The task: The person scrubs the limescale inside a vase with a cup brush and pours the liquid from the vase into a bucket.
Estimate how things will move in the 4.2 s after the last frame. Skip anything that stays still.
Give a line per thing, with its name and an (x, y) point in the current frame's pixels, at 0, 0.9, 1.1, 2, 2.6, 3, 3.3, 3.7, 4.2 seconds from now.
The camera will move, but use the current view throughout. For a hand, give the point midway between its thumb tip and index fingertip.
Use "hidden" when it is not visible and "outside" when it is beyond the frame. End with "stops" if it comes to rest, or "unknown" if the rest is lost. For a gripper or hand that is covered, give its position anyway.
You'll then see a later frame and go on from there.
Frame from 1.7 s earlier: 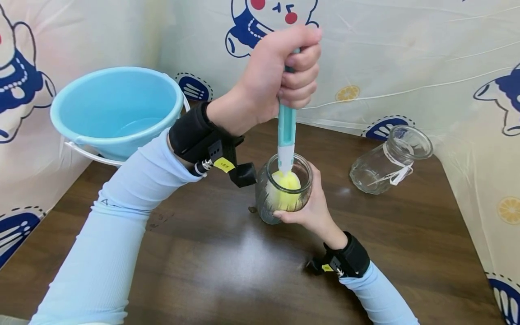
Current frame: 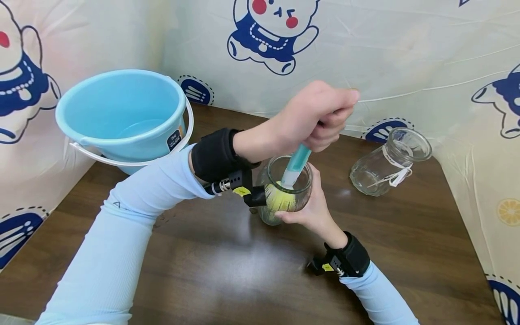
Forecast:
teal cup brush with yellow sponge: (296, 165) (305, 154) (301, 155) (287, 170) (287, 172) (286, 172) (284, 176) (281, 180) (278, 185)
ribbed glass vase: (284, 192) (283, 192) (283, 192) (282, 192) (282, 192) (281, 192) (278, 206) (276, 208) (281, 194)
left hand: (330, 109) (368, 104) (357, 105) (315, 129) (319, 131) (333, 135) (347, 171) (340, 183) (303, 159)
right hand: (283, 184) (282, 184) (282, 184) (281, 184) (282, 184) (279, 185) (274, 199) (272, 206) (280, 186)

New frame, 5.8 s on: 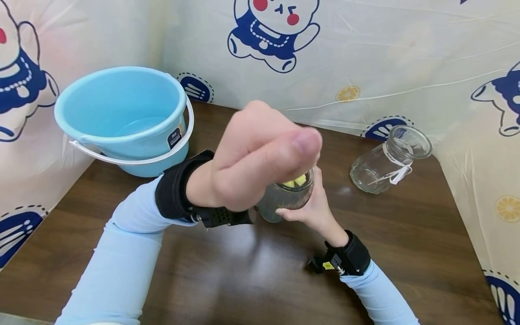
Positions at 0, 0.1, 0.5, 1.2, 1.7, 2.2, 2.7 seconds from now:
teal cup brush with yellow sponge: (288, 176) (288, 177) (286, 180) (285, 183) (284, 174) (278, 145) (270, 138)
left hand: (276, 164) (276, 179) (285, 181) (297, 158) (282, 147) (253, 103) (227, 78)

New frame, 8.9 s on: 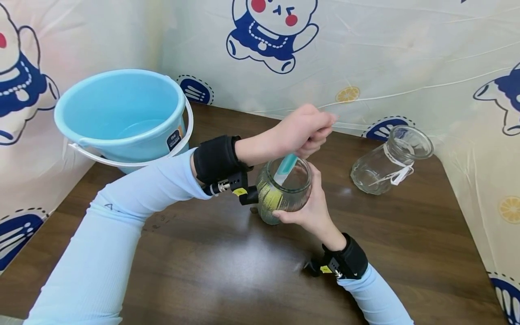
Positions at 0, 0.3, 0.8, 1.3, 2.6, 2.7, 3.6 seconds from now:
teal cup brush with yellow sponge: (286, 168) (283, 168) (284, 161) (291, 181) (284, 184) (283, 183) hidden
left hand: (313, 124) (304, 125) (312, 116) (326, 153) (298, 162) (296, 163) unknown

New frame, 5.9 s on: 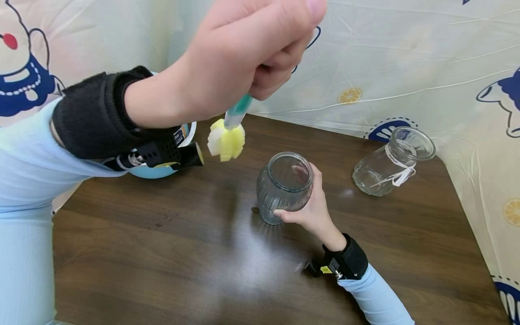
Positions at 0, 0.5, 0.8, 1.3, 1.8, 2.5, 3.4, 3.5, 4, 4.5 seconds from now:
teal cup brush with yellow sponge: hidden hidden (203, 147) (188, 168) (176, 183) (176, 186) (174, 192) (174, 192) (175, 193) (195, 175)

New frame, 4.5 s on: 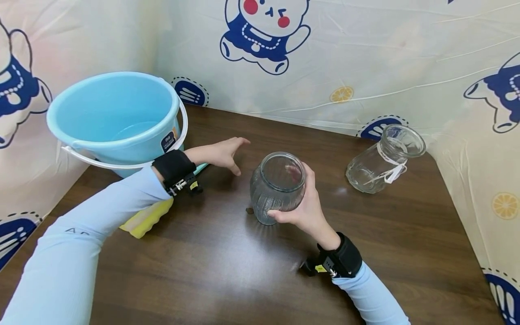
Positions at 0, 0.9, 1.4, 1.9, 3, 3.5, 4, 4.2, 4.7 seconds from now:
ribbed glass vase: (277, 189) (277, 188) (278, 188) (279, 181) (258, 108) (228, 75) (204, 65) (191, 61) (184, 65)
left hand: (238, 158) (265, 181) (266, 181) (268, 172) (232, 95) (194, 69) (158, 58) (141, 52) (132, 64)
right hand: (276, 184) (274, 190) (267, 202) (271, 193) (278, 123) (257, 81) (226, 61) (208, 53) (191, 46)

